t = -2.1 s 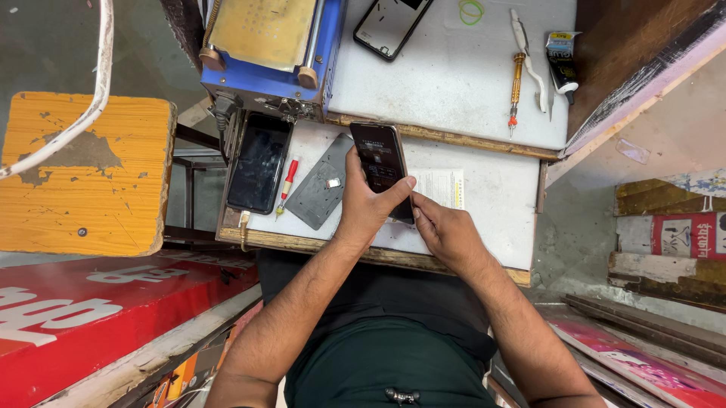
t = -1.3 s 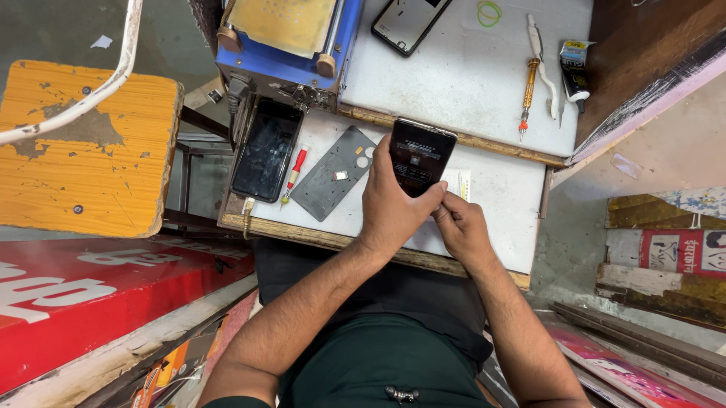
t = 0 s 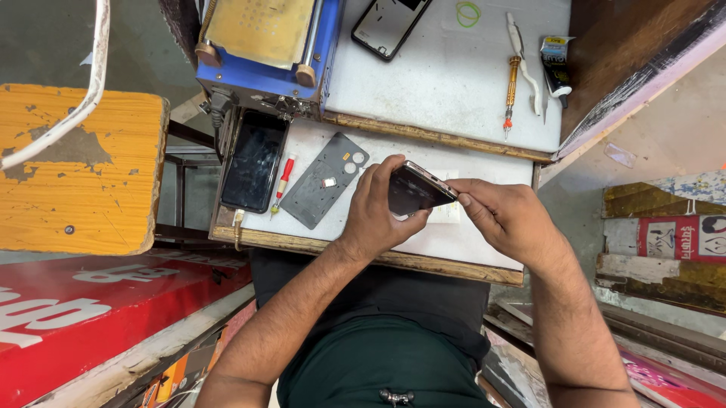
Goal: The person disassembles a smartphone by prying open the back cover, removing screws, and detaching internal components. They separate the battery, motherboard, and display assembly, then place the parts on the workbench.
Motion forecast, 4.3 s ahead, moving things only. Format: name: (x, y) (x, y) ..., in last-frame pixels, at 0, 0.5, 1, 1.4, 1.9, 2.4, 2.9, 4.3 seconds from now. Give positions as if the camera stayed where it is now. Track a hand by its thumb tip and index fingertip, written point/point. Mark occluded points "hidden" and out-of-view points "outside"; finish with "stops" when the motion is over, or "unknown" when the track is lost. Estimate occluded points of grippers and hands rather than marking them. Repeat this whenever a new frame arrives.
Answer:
black smartphone without back cover: (416, 190) (419, 196) (421, 196) (420, 198) (423, 200) (425, 202) (431, 200) (390, 178)
left hand: (422, 209)/(400, 157) (418, 206)/(407, 163) (412, 210)/(420, 164) (411, 212)/(419, 166) (413, 216)/(424, 169) (412, 215)/(424, 173) (411, 197)/(441, 172) (411, 191)/(375, 149)
right hand: (460, 201)/(448, 183) (464, 210)/(452, 189) (458, 207)/(445, 181) (457, 207)/(444, 185) (457, 208)/(445, 188) (458, 208)/(448, 190) (445, 215)/(445, 185) (431, 231)/(423, 206)

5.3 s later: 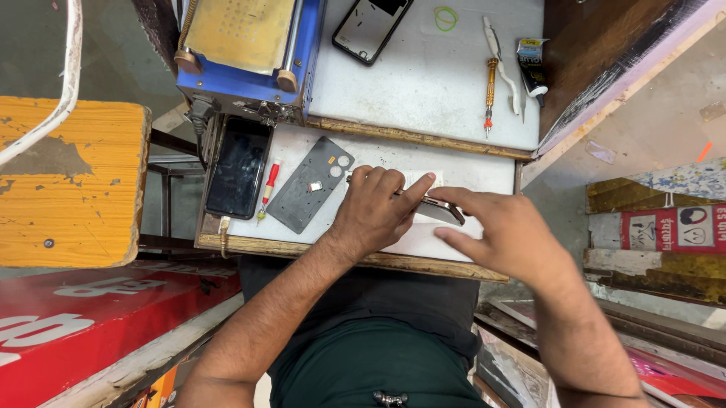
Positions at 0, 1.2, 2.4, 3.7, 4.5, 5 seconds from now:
black smartphone without back cover: (429, 206) (431, 191) (426, 196) (378, 187) stops
left hand: (409, 203)/(432, 177) (410, 204)/(418, 188) (414, 204)/(413, 200) (373, 185)/(353, 164) (393, 190)/(355, 152) (396, 197)/(358, 154)
right hand: (437, 234)/(433, 193) (435, 205)/(433, 188) (438, 189)/(433, 188) (442, 208)/(433, 196) (416, 229)/(406, 208) (415, 233)/(407, 212)

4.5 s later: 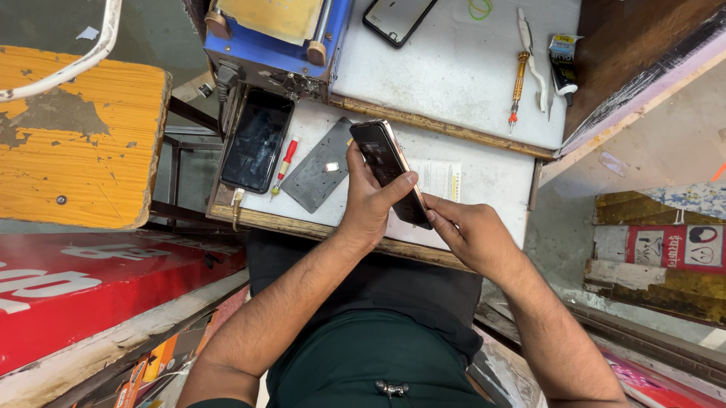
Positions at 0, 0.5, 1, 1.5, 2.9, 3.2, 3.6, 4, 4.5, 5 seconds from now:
black smartphone without back cover: (390, 170) (392, 174) (406, 178) (415, 181) (384, 163) (386, 163) (389, 165) (381, 158) (383, 161) (384, 163)
left hand: (411, 177)/(374, 136) (414, 183)/(378, 138) (431, 203)/(386, 135) (435, 210)/(398, 137) (412, 175)/(374, 128) (413, 175)/(378, 130) (414, 179)/(383, 131) (391, 164)/(368, 126) (404, 173)/(372, 124) (413, 175)/(377, 123)
right hand: (430, 218)/(421, 196) (428, 223)/(422, 201) (449, 186)/(442, 160) (445, 188)/(440, 167) (420, 203)/(413, 168) (421, 204)/(415, 169) (422, 208)/(416, 167) (427, 216)/(416, 192) (425, 219)/(418, 198) (422, 214)/(416, 196)

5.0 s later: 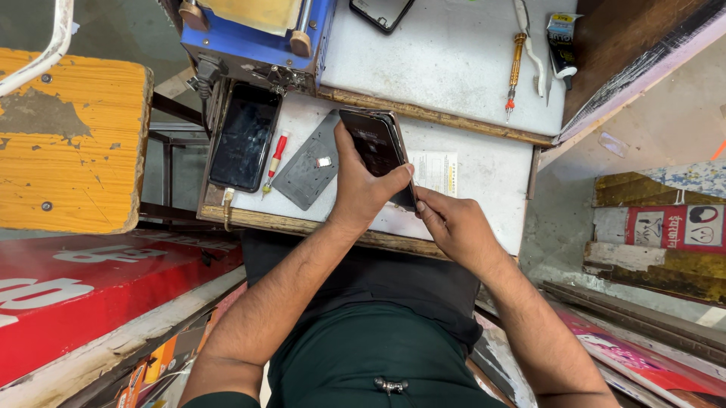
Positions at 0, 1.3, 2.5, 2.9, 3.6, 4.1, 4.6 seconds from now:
black smartphone without back cover: (378, 156) (381, 159) (396, 164) (419, 176) (409, 169) (426, 192) (427, 194)
left hand: (407, 168)/(368, 115) (403, 166)/(372, 119) (419, 188)/(380, 121) (430, 200)/(402, 130) (426, 195)/(393, 126) (420, 200)/(432, 153) (421, 201)/(437, 158)
right hand: (418, 207)/(412, 188) (414, 222)/(404, 201) (417, 222)/(416, 207) (418, 228)/(426, 212) (431, 218)/(424, 199) (463, 208)/(444, 178) (461, 206)/(449, 179)

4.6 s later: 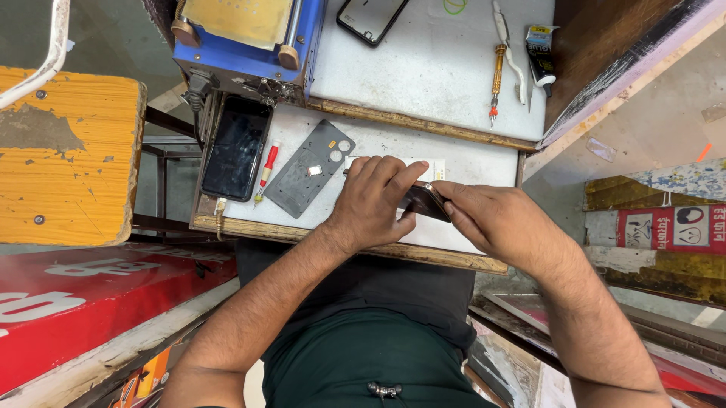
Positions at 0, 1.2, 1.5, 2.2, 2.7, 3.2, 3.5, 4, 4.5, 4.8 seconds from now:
black smartphone without back cover: (415, 199) (403, 194) (399, 194) (379, 183) (404, 157) (376, 162) (373, 163) (379, 165) (385, 168) (389, 168)
left hand: (411, 207)/(423, 164) (397, 207)/(430, 167) (392, 205)/(431, 172) (400, 197)/(430, 178) (370, 174)/(353, 113) (392, 170)/(364, 139) (395, 173)/(361, 140) (409, 182)/(368, 139) (415, 185)/(372, 141) (413, 190)/(373, 139)
right hand: (448, 210)/(436, 185) (446, 198)/(441, 181) (444, 197)/(442, 187) (436, 203)/(427, 199) (422, 193)/(418, 176) (413, 215)/(400, 186) (415, 219)/(405, 188) (416, 210)/(412, 194) (415, 198)/(411, 182) (416, 193)/(413, 178)

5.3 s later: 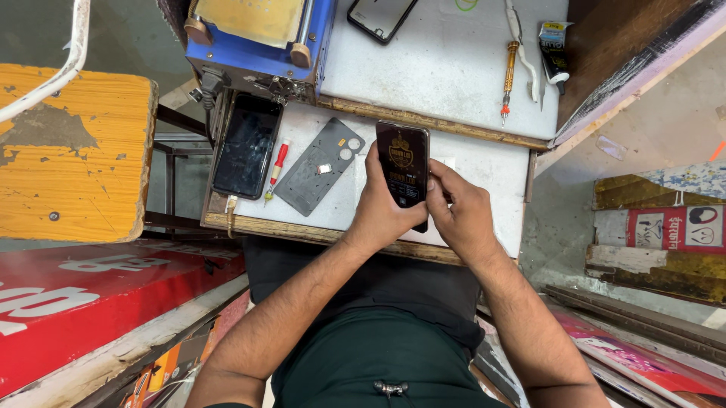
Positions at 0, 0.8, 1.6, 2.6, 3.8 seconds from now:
black smartphone without back cover: (404, 171) (413, 168) (417, 166) (420, 176) (398, 195)
left hand: (428, 200)/(382, 135) (425, 208)/(387, 135) (402, 193)/(394, 130) (402, 176)/(427, 150) (362, 178)/(441, 177)
right hand: (430, 183)/(427, 158) (445, 167)/(441, 136) (461, 171)/(448, 151) (460, 177)/(449, 158) (454, 144)/(392, 141)

